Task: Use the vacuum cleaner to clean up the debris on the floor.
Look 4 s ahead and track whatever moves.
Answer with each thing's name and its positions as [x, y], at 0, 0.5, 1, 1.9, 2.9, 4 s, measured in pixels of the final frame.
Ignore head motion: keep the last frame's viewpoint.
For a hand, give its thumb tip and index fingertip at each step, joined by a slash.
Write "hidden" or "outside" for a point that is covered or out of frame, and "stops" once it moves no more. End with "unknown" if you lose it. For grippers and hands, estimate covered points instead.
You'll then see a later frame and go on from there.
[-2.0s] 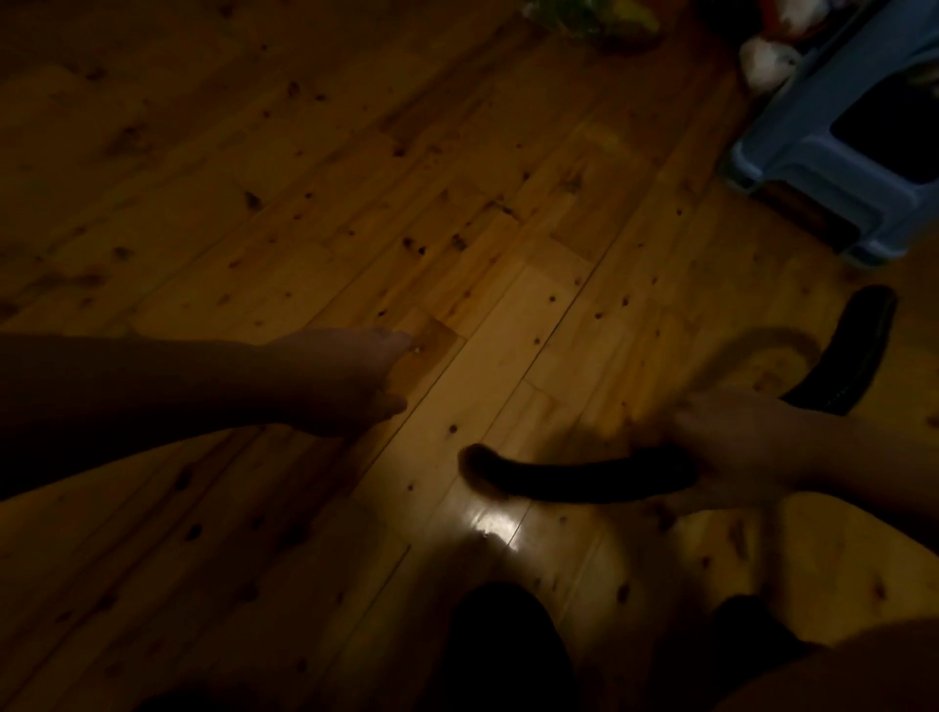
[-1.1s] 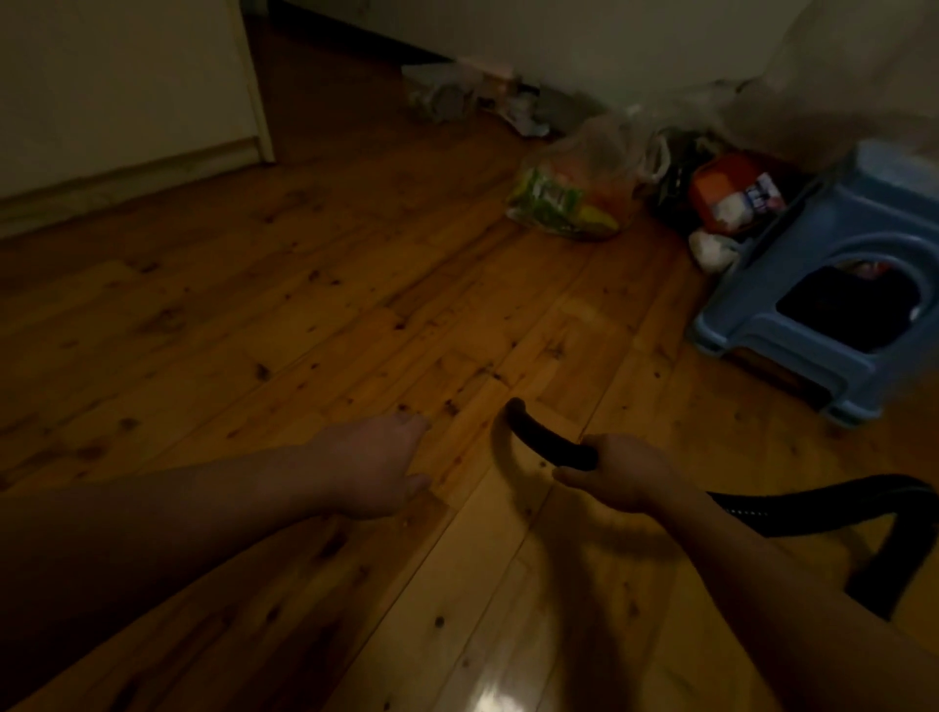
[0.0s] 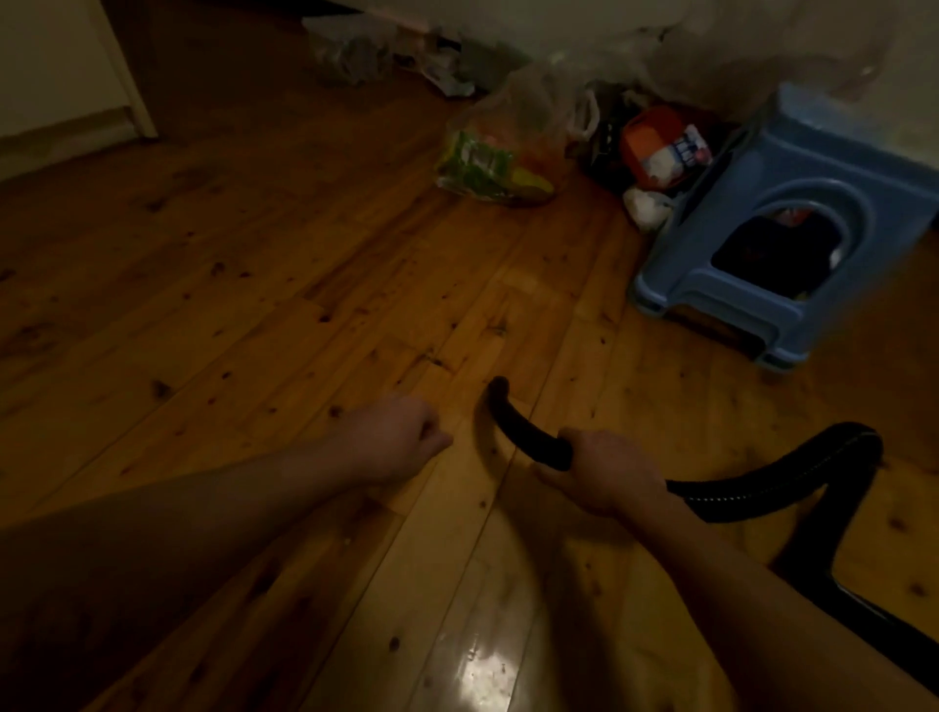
black vacuum hose with curved nozzle: [697, 501] [728, 513] [617, 472] [443, 429] outside outside
left hand: [451, 431]/[430, 450] [473, 431]/[464, 414] [381, 455]/[367, 404] [28, 558]/[35, 517] outside outside
right hand: [533, 459]/[557, 444] [562, 453]/[584, 445] [452, 435]/[479, 428] [240, 470]/[255, 435] outside outside

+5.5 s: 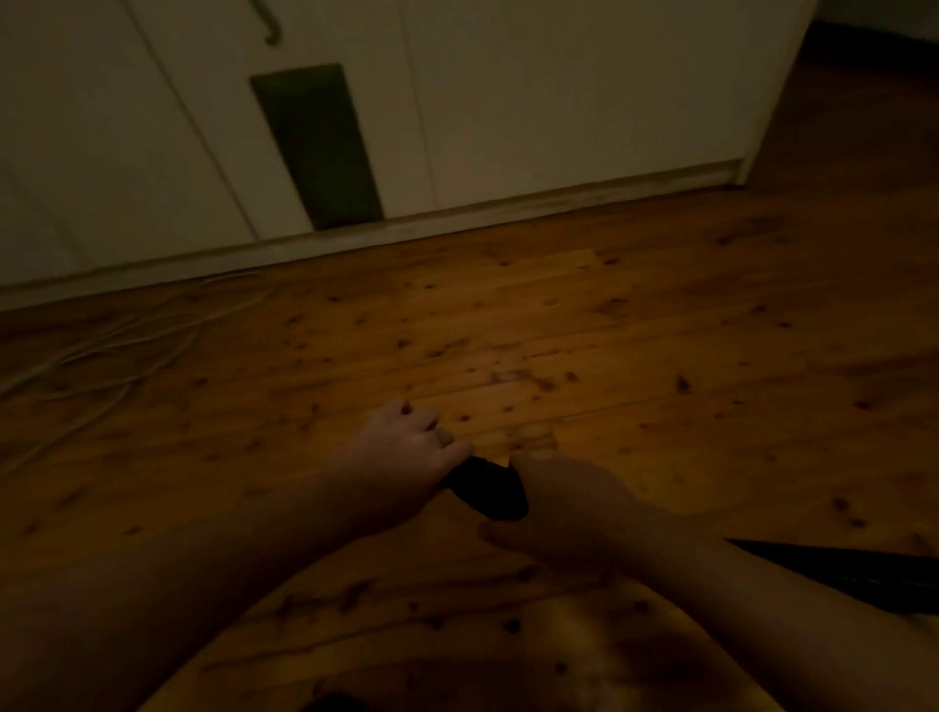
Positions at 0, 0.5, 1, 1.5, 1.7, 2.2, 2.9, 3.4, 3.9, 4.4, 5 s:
black vacuum hose with curved nozzle: [499, 492] [317, 511] [89, 623] outside outside outside outside outside outside outside outside
left hand: [433, 489]/[443, 463] [224, 522]/[262, 425] outside outside outside outside outside outside outside unknown
right hand: [473, 526]/[498, 491] [285, 542]/[311, 510] [60, 666]/[83, 620] outside outside outside outside outside outside outside outside

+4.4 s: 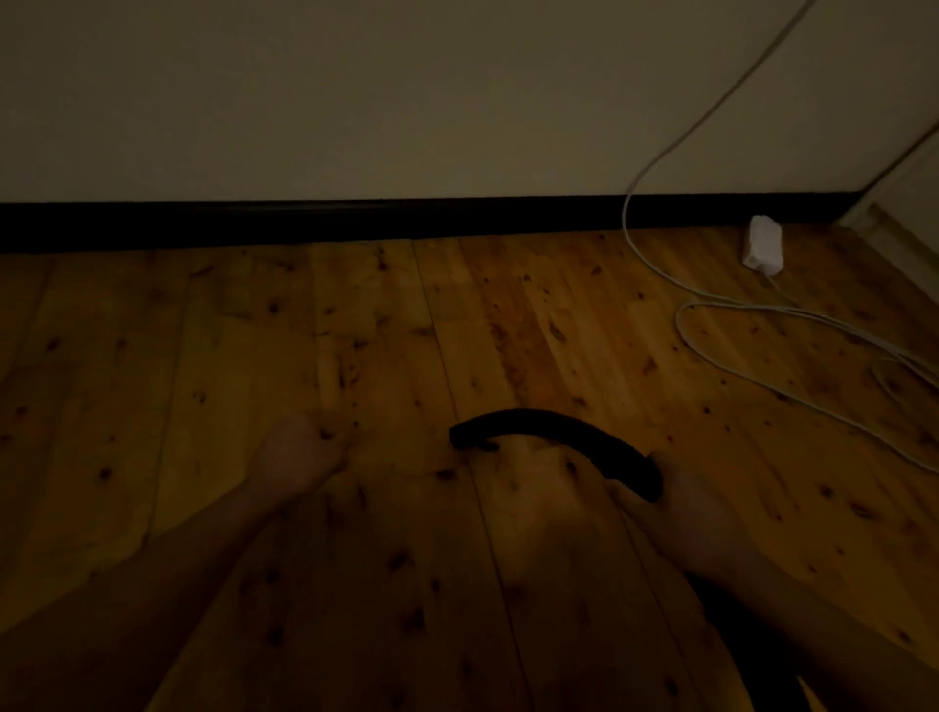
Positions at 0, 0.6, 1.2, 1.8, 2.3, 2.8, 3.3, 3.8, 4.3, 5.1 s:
black vacuum hose with curved nozzle: [638, 474] [575, 480] [628, 447] [622, 393] [598, 399] [522, 388] [566, 384] [704, 409] [684, 411] [640, 338]
left hand: [347, 431]/[333, 466] [324, 453]/[314, 485] [421, 363]/[410, 395] [482, 330]/[460, 299] [479, 329]/[464, 296] [415, 335]/[396, 317] [454, 332]/[444, 298] [533, 320]/[524, 291] [531, 323]/[524, 286] [548, 328]/[537, 291]
right hand: [607, 474]/[628, 474] [548, 487]/[569, 467] [614, 443]/[630, 469] [605, 372]/[615, 413] [580, 318]/[586, 352] [504, 291]/[515, 314] [549, 286]/[562, 311] [693, 320]/[713, 347] [688, 316]/[700, 345] [636, 322]/[661, 331]

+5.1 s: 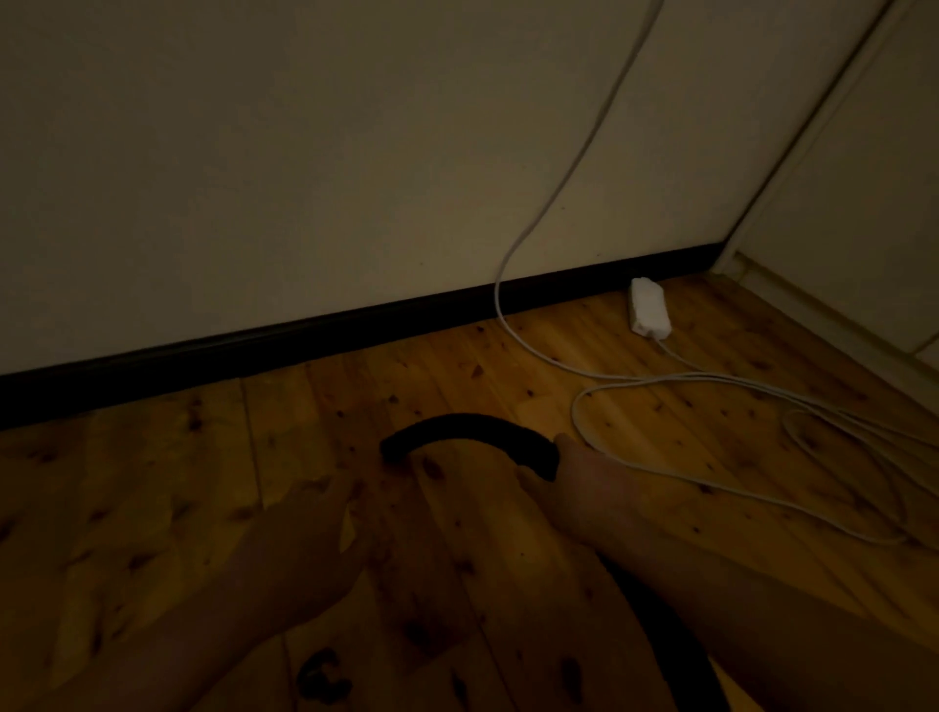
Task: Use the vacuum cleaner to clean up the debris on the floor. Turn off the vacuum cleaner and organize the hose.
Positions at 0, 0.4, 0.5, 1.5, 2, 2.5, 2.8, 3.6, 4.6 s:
black vacuum hose with curved nozzle: [538, 455] [721, 486] [720, 516] [680, 656] outside outside stops
left hand: [384, 513]/[371, 454] [463, 509]/[442, 462] [469, 517]/[451, 462] [530, 621]/[514, 548] [698, 622]/[669, 545] outside unknown
right hand: [514, 461]/[550, 462] [698, 487]/[733, 497] [698, 521]/[729, 523] [681, 690]/[707, 670] [733, 684]/[777, 644] outside unknown

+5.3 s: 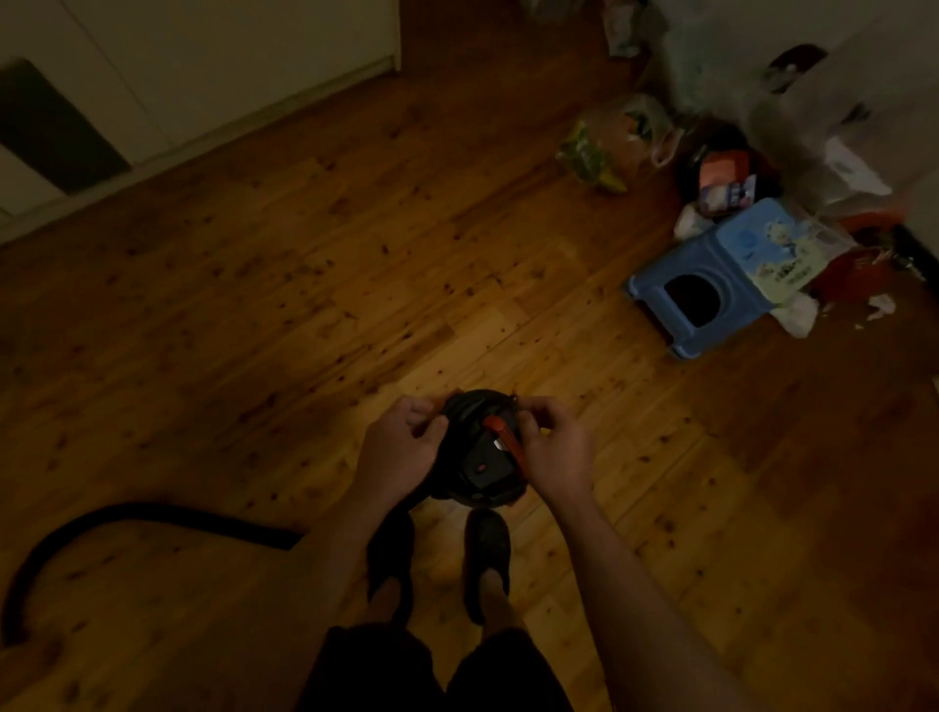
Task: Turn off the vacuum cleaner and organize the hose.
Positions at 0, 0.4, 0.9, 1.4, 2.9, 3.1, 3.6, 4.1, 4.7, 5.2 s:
left hand: [443, 410]/[436, 406] [479, 456]/[461, 445] [487, 463]/[467, 451] [481, 467]/[460, 456] [486, 466]/[455, 453] [486, 459]/[455, 445] [482, 445]/[456, 435] [482, 404]/[479, 433] [412, 445]/[409, 505] outside
right hand: [527, 409]/[519, 405] [511, 463]/[516, 459] [504, 454]/[512, 445] [509, 449]/[506, 446] [507, 450]/[504, 436] [497, 454]/[505, 436] [498, 439]/[507, 427] [532, 397]/[527, 381] [456, 429]/[449, 417] outside

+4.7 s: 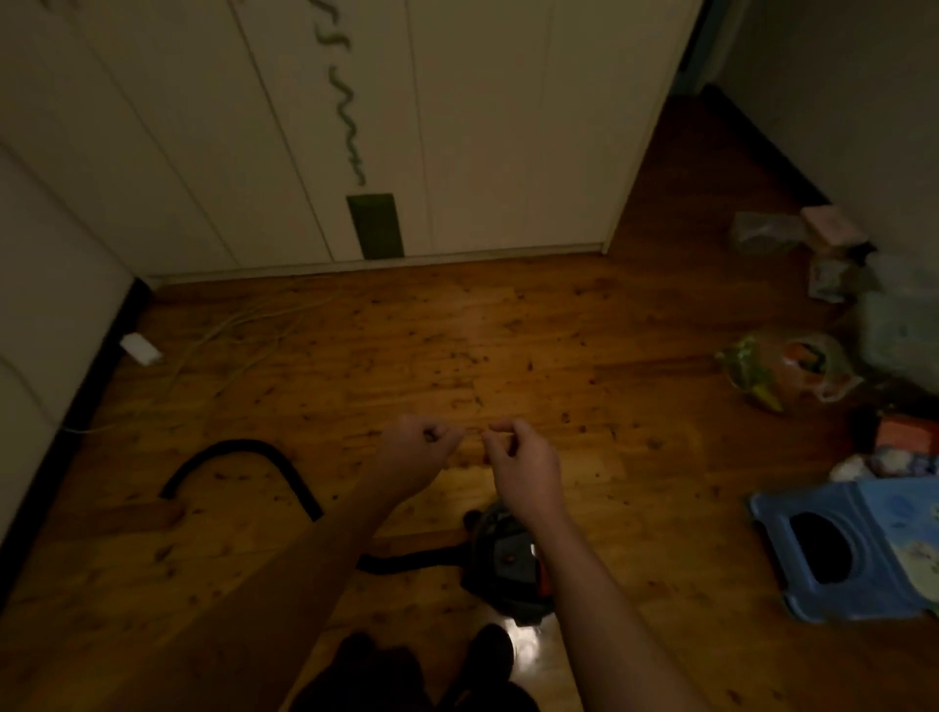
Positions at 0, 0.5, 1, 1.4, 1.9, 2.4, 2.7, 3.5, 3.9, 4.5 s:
black vacuum hose with curved nozzle: [301, 492] [301, 492] [301, 492] [301, 492] [301, 492] [301, 492] [301, 492] [301, 492] [301, 492] [271, 463]
left hand: [460, 426]/[441, 456] [218, 487]/[202, 530] outside outside [9, 444]/[10, 439] [20, 413]/[19, 410] [43, 415]/[43, 434] [188, 458]/[178, 452] [208, 463]/[200, 447] [216, 466]/[209, 447]
right hand: [487, 428]/[489, 426] [259, 473]/[263, 466] [46, 561]/[43, 552] [50, 530]/[59, 521] [88, 425]/[113, 416] [77, 402]/[117, 385] [103, 408]/[131, 401] [227, 464]/[248, 451] [258, 461]/[272, 449] [250, 459]/[262, 451]

